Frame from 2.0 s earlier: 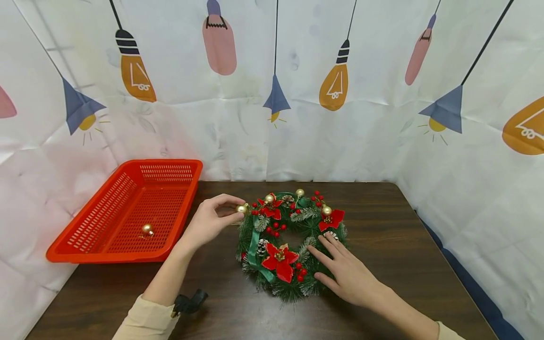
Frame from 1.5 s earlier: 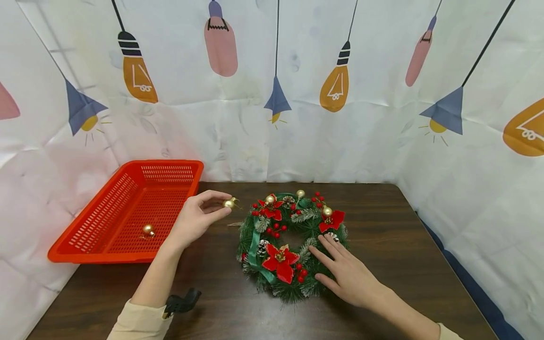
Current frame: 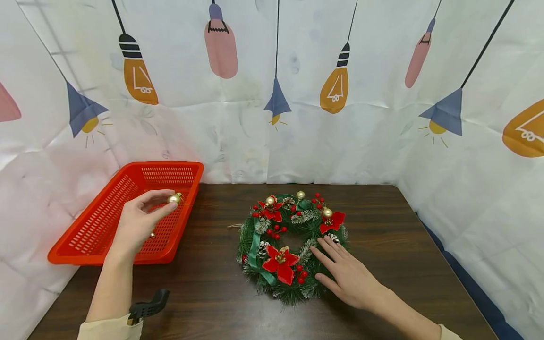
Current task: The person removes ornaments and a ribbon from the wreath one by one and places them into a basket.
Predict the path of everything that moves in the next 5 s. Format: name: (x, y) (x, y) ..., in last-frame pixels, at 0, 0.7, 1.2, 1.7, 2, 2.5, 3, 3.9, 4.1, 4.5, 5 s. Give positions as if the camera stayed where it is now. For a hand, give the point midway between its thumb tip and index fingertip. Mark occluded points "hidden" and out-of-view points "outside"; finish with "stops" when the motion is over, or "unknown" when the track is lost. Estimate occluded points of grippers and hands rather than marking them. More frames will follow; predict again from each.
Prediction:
small gold ball ornament: (174, 200) (159, 203) (146, 205) (162, 196) stops
left hand: (163, 200) (147, 203) (133, 204) (135, 203) (147, 201) (182, 195) (216, 193) (251, 187) (256, 191) (263, 195) (265, 200)

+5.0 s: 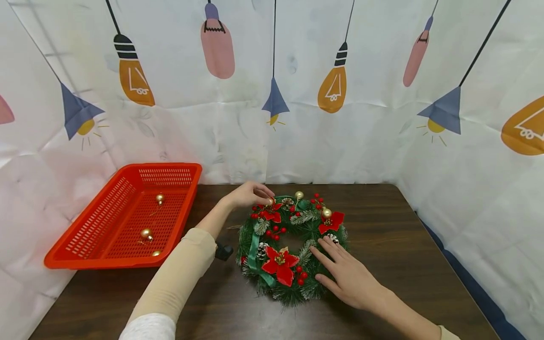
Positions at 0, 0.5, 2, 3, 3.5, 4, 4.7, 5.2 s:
small gold ball ornament: (269, 202) (266, 198) (254, 199) (250, 211) (249, 218) (248, 223) (236, 220) (224, 215)
left hand: (263, 201) (260, 198) (248, 200) (244, 213) (242, 220) (240, 226) (227, 222) (215, 217)

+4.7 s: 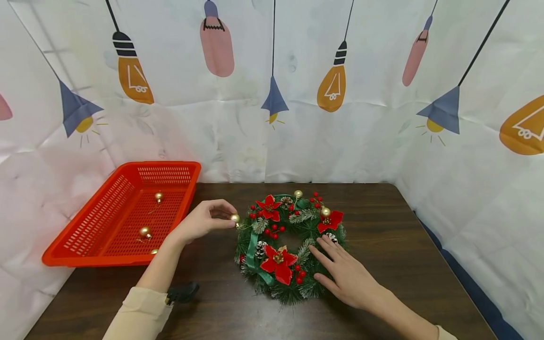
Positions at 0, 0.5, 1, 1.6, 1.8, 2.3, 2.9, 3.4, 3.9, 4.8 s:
small gold ball ornament: (235, 218) (223, 213) (204, 209) (183, 206) (179, 205) (165, 202) (145, 205) (155, 243) stops
left hand: (226, 221) (213, 215) (194, 211) (171, 207) (167, 207) (152, 203) (130, 205) (123, 207) (130, 206) (162, 206)

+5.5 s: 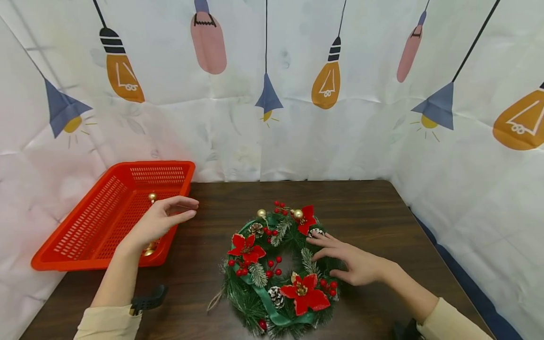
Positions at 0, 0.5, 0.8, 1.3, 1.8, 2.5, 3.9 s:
small gold ball ornament: (261, 213) (244, 219) stops
green Christmas wreath: (282, 270) (284, 256) (282, 255) (283, 253) stops
left hand: (185, 210) (198, 219) (203, 220) (208, 222) (221, 221) (233, 215) (235, 218)
right hand: (313, 268) (316, 223) (297, 257) stops

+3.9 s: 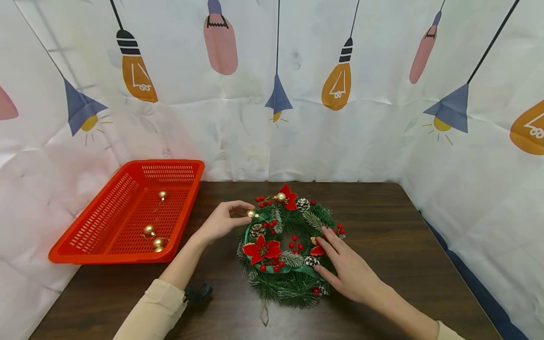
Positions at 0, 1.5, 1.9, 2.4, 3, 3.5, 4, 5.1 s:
small gold ball ornament: (251, 214) (254, 213) (255, 216) (256, 219) (261, 222) (265, 222) (264, 219) (238, 206)
left hand: (244, 216) (247, 215) (248, 218) (250, 220) (254, 224) (258, 225) (257, 222) (231, 208)

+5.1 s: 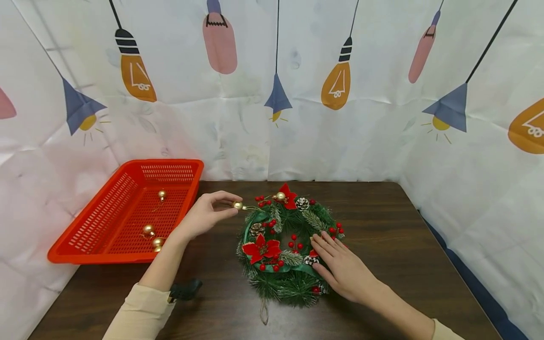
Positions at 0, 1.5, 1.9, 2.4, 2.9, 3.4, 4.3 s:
small gold ball ornament: (238, 205) (197, 195) (185, 191) (171, 190) (163, 193) (158, 196) (148, 218)
left hand: (230, 208) (187, 196) (174, 191) (161, 189) (152, 193) stops

